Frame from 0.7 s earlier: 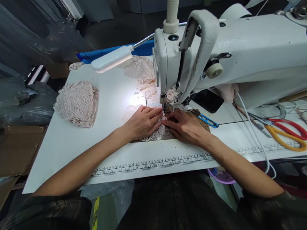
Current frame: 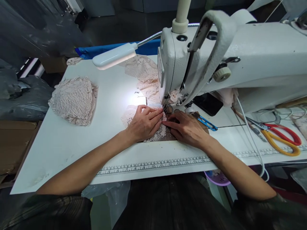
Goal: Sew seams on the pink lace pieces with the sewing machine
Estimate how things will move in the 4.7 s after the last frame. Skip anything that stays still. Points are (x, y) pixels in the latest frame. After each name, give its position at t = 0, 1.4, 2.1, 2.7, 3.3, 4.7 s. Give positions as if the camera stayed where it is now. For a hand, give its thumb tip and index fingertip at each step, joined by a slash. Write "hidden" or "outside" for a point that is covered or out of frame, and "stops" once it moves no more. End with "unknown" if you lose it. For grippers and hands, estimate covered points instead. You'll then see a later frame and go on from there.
pink lace piece: (151, 128) (149, 128) (150, 127) (152, 124) (152, 123) (149, 121)

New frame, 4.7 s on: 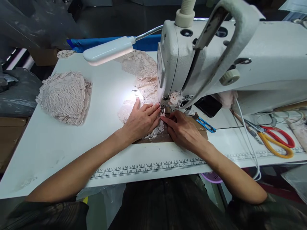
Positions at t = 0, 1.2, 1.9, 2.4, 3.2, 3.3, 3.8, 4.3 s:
pink lace piece: (146, 121) (143, 115) (144, 116) (142, 113) (146, 112) stops
left hand: (160, 119)/(161, 113) (162, 125)/(162, 125) (161, 120)/(161, 120) (162, 125)/(162, 126) (161, 130)/(163, 127) stops
right hand: (170, 125)/(162, 119) (179, 112)/(175, 113) (177, 115)/(170, 113) (171, 122)/(163, 115) (172, 122)/(163, 116) (172, 122)/(163, 116) (176, 117)/(167, 114) (173, 121)/(164, 115)

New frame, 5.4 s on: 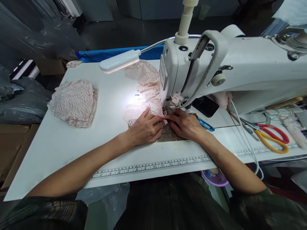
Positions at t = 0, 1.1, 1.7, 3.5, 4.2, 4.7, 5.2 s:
pink lace piece: (145, 112) (145, 111) (144, 112) (142, 119) (143, 119) (144, 123) (144, 122)
left hand: (163, 130)/(165, 124) (162, 127)/(162, 118) (162, 127)/(163, 114) (147, 105)/(151, 101) (146, 105)/(144, 107) (139, 114)/(136, 121) (140, 114)/(134, 121)
right hand: (171, 123)/(164, 116) (172, 124)/(165, 116) (175, 112)/(180, 119) unknown

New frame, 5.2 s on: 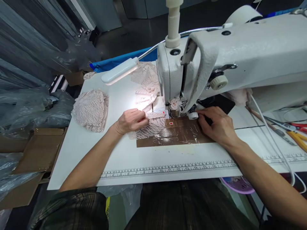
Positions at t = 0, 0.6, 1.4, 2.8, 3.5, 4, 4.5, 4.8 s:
pink lace piece: (150, 125) (150, 128) (152, 130) (150, 132) (149, 133) (149, 133) (150, 134) (151, 135)
blue thread snips: hidden (206, 114) (207, 120) (171, 117) (172, 117) (171, 115) (169, 118) (168, 118)
left hand: (145, 117)/(140, 124) (150, 113)/(148, 111) (164, 118)/(162, 110) (163, 118)/(163, 105) (161, 121)/(162, 103) (160, 120)/(162, 106) (164, 121)/(164, 106) (164, 122)/(165, 107)
right hand: (201, 117)/(195, 114) (205, 116)/(198, 114) (211, 126)/(207, 122) (168, 115)/(173, 122) (169, 114)/(172, 120) (170, 113)/(171, 119) (167, 117)/(172, 124) (166, 117)/(172, 124)

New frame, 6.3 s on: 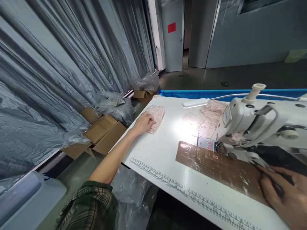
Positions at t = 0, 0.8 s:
blue thread snips: (271, 180) (270, 170)
pink lace piece: (154, 118) (200, 167)
left hand: (155, 122)/(154, 121) (205, 163)/(201, 153)

